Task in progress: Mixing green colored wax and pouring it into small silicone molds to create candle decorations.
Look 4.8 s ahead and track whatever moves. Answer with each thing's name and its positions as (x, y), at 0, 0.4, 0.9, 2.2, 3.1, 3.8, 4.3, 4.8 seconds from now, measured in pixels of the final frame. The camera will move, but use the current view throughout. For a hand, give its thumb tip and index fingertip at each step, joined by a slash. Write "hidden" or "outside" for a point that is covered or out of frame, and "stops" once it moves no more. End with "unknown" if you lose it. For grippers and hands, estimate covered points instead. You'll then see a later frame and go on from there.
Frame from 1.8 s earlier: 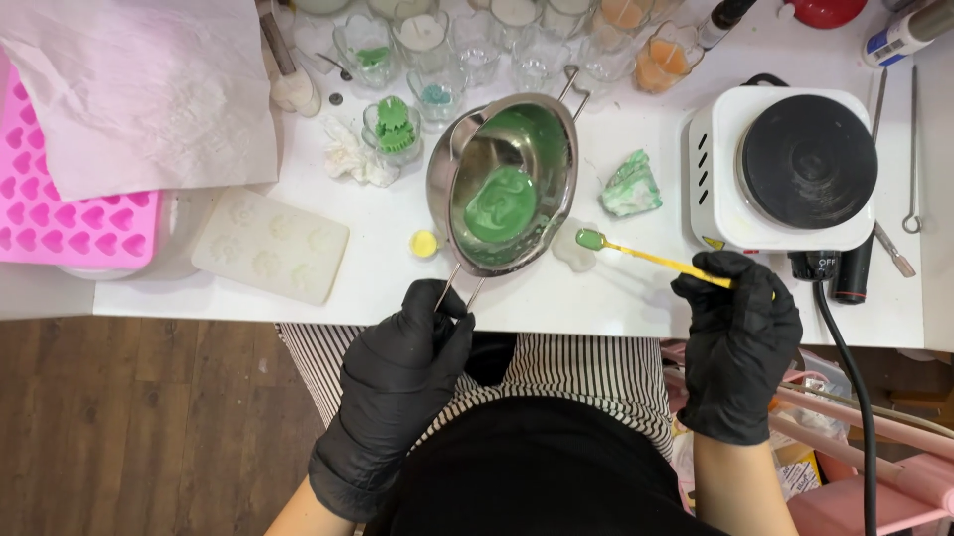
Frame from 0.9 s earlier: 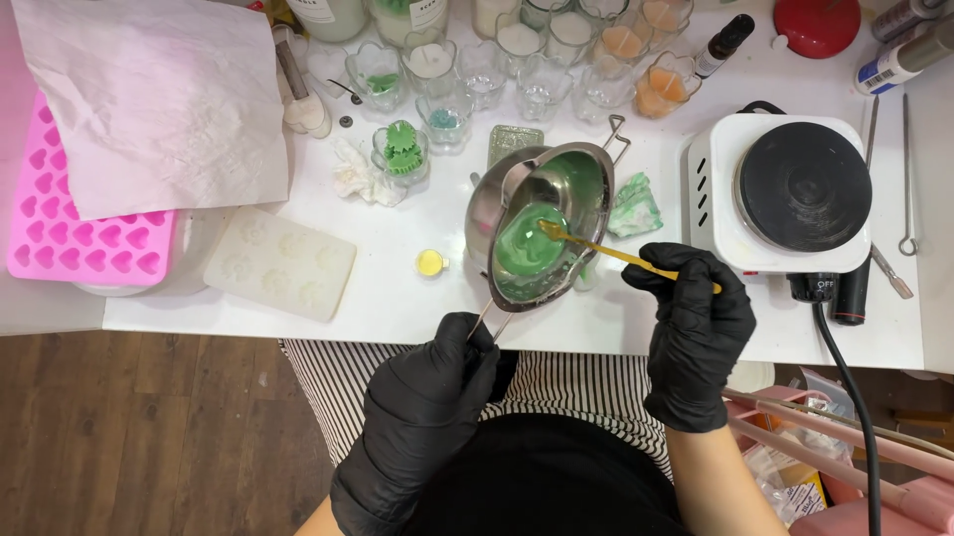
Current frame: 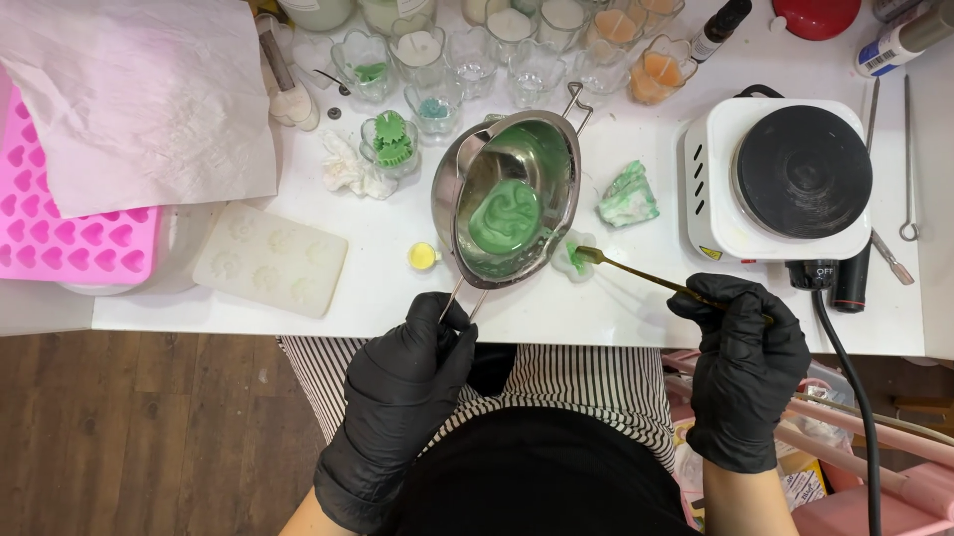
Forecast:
steel melting pot: (507, 198) (515, 204) (524, 209) (534, 214) (499, 189) (545, 214) (504, 193) (497, 190)
long gold spoon: (666, 283) (624, 246) (614, 250) (620, 249) (660, 275) (624, 254) (650, 266) (655, 264)
left hand: (468, 338)/(454, 319) (473, 339)/(457, 323) (476, 343)/(461, 325) (487, 349)/(471, 332) (463, 331)/(448, 312) (493, 349)/(478, 325) (467, 332)/(451, 310) (462, 330)/(447, 312)
right hand: (751, 301)/(726, 285) (726, 258)/(695, 247) (694, 253)/(668, 243) (682, 248)/(654, 236) (740, 289)/(705, 281) (690, 252)/(662, 239) (735, 271)/(710, 260) (748, 274)/(715, 263)

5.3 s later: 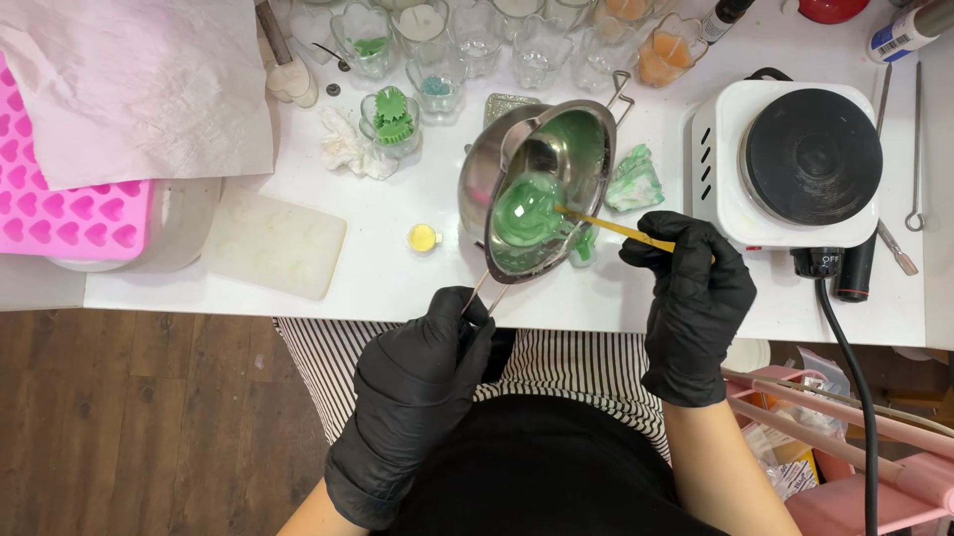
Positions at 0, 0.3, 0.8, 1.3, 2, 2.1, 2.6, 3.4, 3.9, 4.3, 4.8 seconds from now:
steel melting pot: (541, 189) (539, 189) (505, 167) (502, 168) (544, 190) (536, 187) (505, 168) (539, 188) (507, 172) (501, 164) (495, 162)
long gold spoon: (635, 235) (619, 236) (671, 261) (657, 258) (614, 234) (619, 235) (665, 257) (619, 225) (648, 245) (661, 247) (664, 255)
left hand: (487, 328)/(471, 305) (488, 326)/(472, 306) (465, 311)/(449, 294) (464, 314)/(448, 298) (491, 330)/(473, 306) (486, 326)/(469, 302) (463, 310)/(448, 290) (484, 326)/(468, 302) (463, 316)/(448, 294) stops
right hand: (700, 237)/(668, 222) (704, 240)/(678, 229) (763, 271)/(729, 259) (742, 276)/(717, 268) (691, 237)/(669, 226) (700, 240)/(679, 229) (750, 273)/(720, 260) (704, 235)/(675, 221) (732, 252)/(709, 242) (747, 261)/(719, 251) (758, 265)/(728, 255)

